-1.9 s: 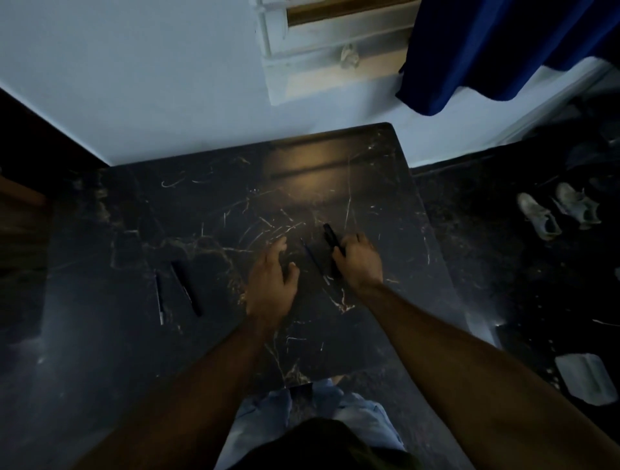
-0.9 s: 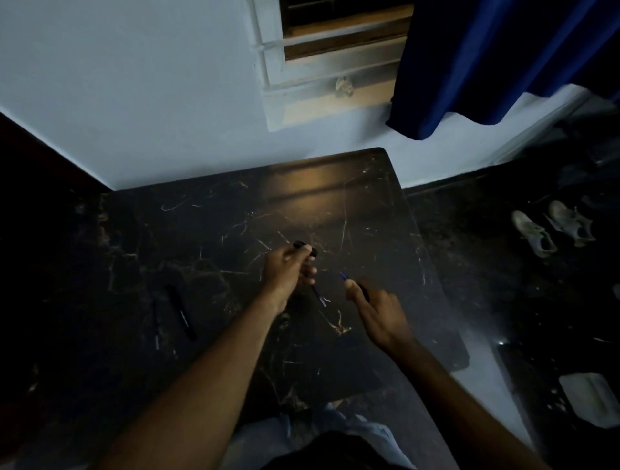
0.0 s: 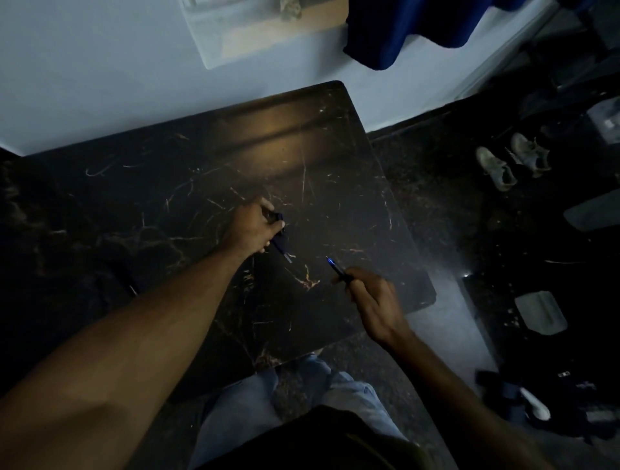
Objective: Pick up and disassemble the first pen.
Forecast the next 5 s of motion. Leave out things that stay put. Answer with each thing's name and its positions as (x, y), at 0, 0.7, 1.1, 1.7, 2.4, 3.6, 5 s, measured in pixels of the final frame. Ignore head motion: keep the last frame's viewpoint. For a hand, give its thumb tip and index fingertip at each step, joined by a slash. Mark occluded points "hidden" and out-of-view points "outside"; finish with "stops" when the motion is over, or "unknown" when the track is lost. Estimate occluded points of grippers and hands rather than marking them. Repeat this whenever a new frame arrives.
black pen barrel: (349, 280) (388, 202) (447, 203) (399, 212) (317, 215) (296, 203) (379, 195)
black pen grip section with blue tip: (335, 266) (336, 185) (361, 196) (298, 199) (209, 208) (181, 203) (175, 161)
left hand: (281, 222)/(271, 212) (337, 187)/(339, 175) (362, 184)/(344, 198) (307, 211)/(290, 226) (181, 142)/(196, 213) (136, 139)/(170, 218) (170, 124)/(191, 183)
right hand: (353, 273)/(335, 281) (386, 205)/(378, 203) (423, 195)/(404, 197) (374, 202)/(356, 197) (294, 209)/(279, 200) (271, 199)/(256, 190) (355, 179)/(327, 183)

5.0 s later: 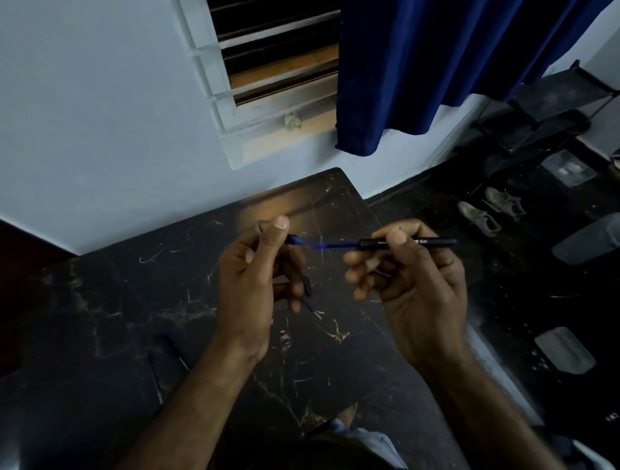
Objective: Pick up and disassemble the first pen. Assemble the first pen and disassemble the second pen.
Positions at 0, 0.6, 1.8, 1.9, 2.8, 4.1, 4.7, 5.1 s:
black pen barrel: (407, 243) (409, 242) (460, 266) (456, 264) (445, 266) (424, 213) (403, 238) (405, 250)
black pen grip section with blue tip: (288, 238) (315, 280) hidden hidden hidden (373, 184) (345, 218) (320, 258)
blue ink refill: (339, 245) (346, 239) (331, 267) (328, 270) (319, 277) stops
left hand: (283, 219)/(299, 249) (340, 254)/(342, 250) (310, 252)/(311, 254) (308, 254)/(310, 257) (309, 259)/(302, 263) (367, 189)/(363, 170) (338, 227)/(337, 215) (315, 265)/(318, 260)
right hand: (390, 237)/(374, 241) (393, 232)/(375, 232) (448, 259)/(430, 256) (445, 256)/(427, 255) (433, 258)/(415, 258) (427, 211)/(417, 207) (404, 236)/(395, 230) (408, 248)/(401, 243)

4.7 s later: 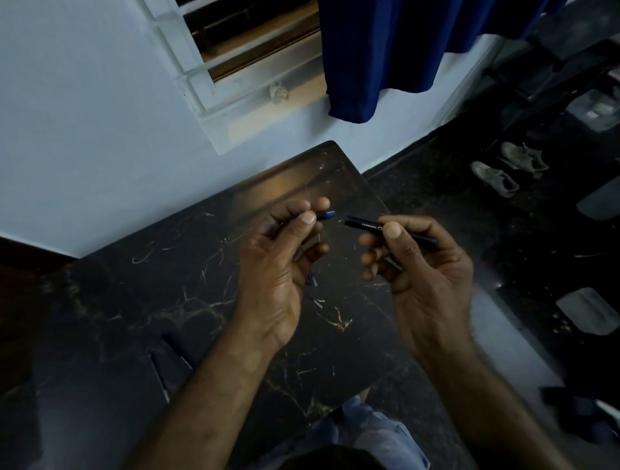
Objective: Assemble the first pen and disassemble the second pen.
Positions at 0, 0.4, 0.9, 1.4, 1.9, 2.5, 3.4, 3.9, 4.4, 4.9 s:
black pen barrel: (390, 232) (396, 243) (418, 255) (410, 256) (412, 259) (393, 254) (408, 232) (379, 238) (391, 250) (403, 258)
black pen grip section with blue tip: (316, 217) (313, 247) (315, 255) (315, 256) (316, 250) (316, 250) (333, 216) (305, 238) (270, 256) (287, 244)
left hand: (314, 223)/(310, 211) (309, 254)/(312, 249) (316, 261)/(320, 254) (315, 260)/(318, 254) (312, 250)/(319, 245) (292, 249)/(294, 238) (331, 223)/(333, 213) (302, 243)/(306, 233) (273, 263)/(275, 257) (292, 251)/(292, 248)
right hand: (391, 230)/(381, 223) (399, 241)/(391, 235) (420, 252)/(411, 248) (413, 254)/(404, 250) (416, 256)/(405, 253) (399, 252)/(390, 249) (407, 232)/(402, 225) (378, 235)/(373, 228) (393, 247)/(386, 245) (406, 255)/(400, 252)

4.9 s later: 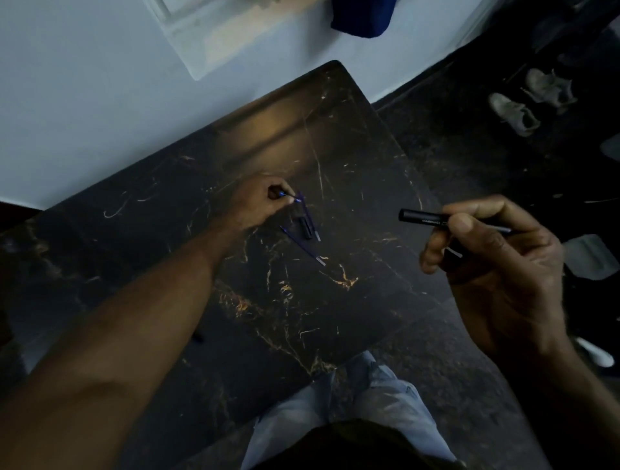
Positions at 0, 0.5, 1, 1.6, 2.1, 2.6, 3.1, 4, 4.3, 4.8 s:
black pen barrel: (453, 222) (437, 212) (437, 223) (445, 229) (436, 228) (423, 243) (448, 241) (426, 242) (384, 252) (381, 254)
black pen grip section with blue tip: (284, 194) (286, 201) (289, 208) (292, 209) stops
blue ink refill: (302, 245) (302, 245) (302, 245) (302, 245) (301, 245) (300, 254) (312, 236) (225, 275) (233, 281) (309, 257)
left hand: (291, 202)/(291, 198) (288, 209)/(293, 199) (290, 216)/(294, 208) (291, 214)/(297, 205) (275, 235)/(280, 225) (283, 249)/(283, 242) (272, 257)/(272, 248) (163, 268)/(165, 253) (184, 285)/(184, 273) (289, 247)/(301, 261)
right hand: (461, 218)/(447, 213) (442, 213)/(432, 205) (441, 223)/(431, 215) (448, 228)/(437, 220) (443, 227)/(430, 220) (427, 243)/(416, 234) (452, 244)/(439, 228) (429, 233)/(411, 228) (382, 251)/(372, 244) (385, 259)/(366, 248)

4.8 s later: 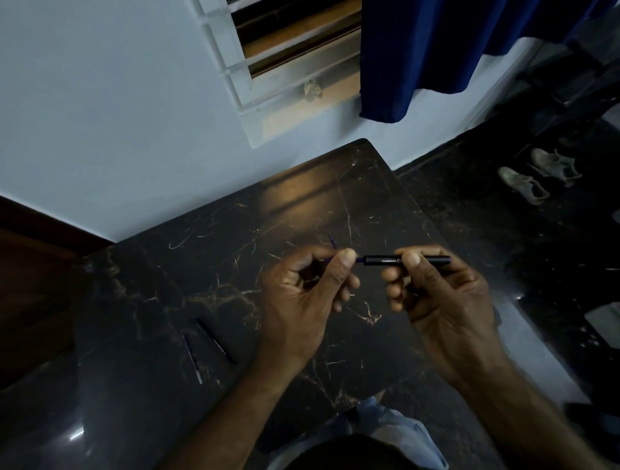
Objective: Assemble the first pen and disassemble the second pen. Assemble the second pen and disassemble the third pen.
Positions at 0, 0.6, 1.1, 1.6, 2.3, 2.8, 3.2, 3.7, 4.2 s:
black pen barrel: (407, 261) (420, 241) (446, 257) (450, 258) (478, 270) (473, 259) (472, 258) (470, 260) (475, 255)
black pen grip section with blue tip: (328, 252) (328, 252) (325, 250) (313, 230) (362, 243) (351, 249) (350, 245) (350, 245) (366, 209)
blue ink refill: (358, 260) (381, 235) (408, 251) (407, 252) (433, 265) (429, 256) (428, 255) (426, 256) (430, 249)
left hand: (344, 254)/(352, 264) (319, 237)/(324, 233) (323, 259)/(329, 248) (313, 237)/(311, 235) (363, 248)/(364, 241) (350, 255)/(351, 247) (349, 251)/(350, 243) (351, 252)/(350, 243) (367, 216)/(365, 214)
right hand: (410, 263)/(397, 258) (423, 239)/(417, 238) (450, 255)/(446, 253) (456, 256)/(449, 255) (483, 268)/(478, 266) (479, 257)/(472, 256) (479, 258)/(474, 256) (475, 259)/(472, 258) (483, 253)/(478, 253)

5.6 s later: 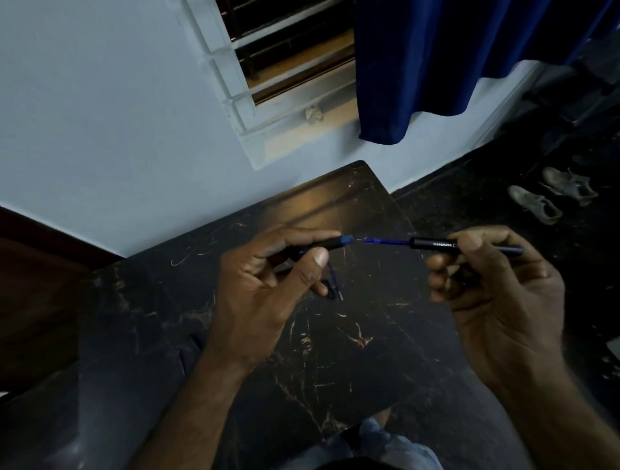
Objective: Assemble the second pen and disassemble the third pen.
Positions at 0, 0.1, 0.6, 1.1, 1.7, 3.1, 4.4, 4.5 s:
black pen barrel: (465, 247) (462, 250) (455, 265) (390, 285) (390, 291) (350, 308) (290, 340) (299, 342)
black pen grip section with blue tip: (325, 244) (326, 250) (327, 271) (302, 277) (304, 311) (270, 317) (222, 335) (231, 335)
blue ink refill: (389, 241) (386, 247) (376, 268) hidden hidden hidden hidden hidden
left hand: (320, 251)/(330, 235) (320, 256)/(330, 240) (327, 273)/(339, 270) (303, 279)/(312, 280) (309, 316)/(314, 303) (279, 321)/(284, 305) (224, 337)/(238, 324) (229, 337)/(245, 326)
right hand: (468, 240)/(461, 243) (462, 243)/(461, 248) (457, 260)/(439, 253) (383, 292)/(374, 268) (383, 303)/(372, 283) (357, 289)/(355, 319) (282, 344)/(288, 327) (298, 352)/(299, 334)

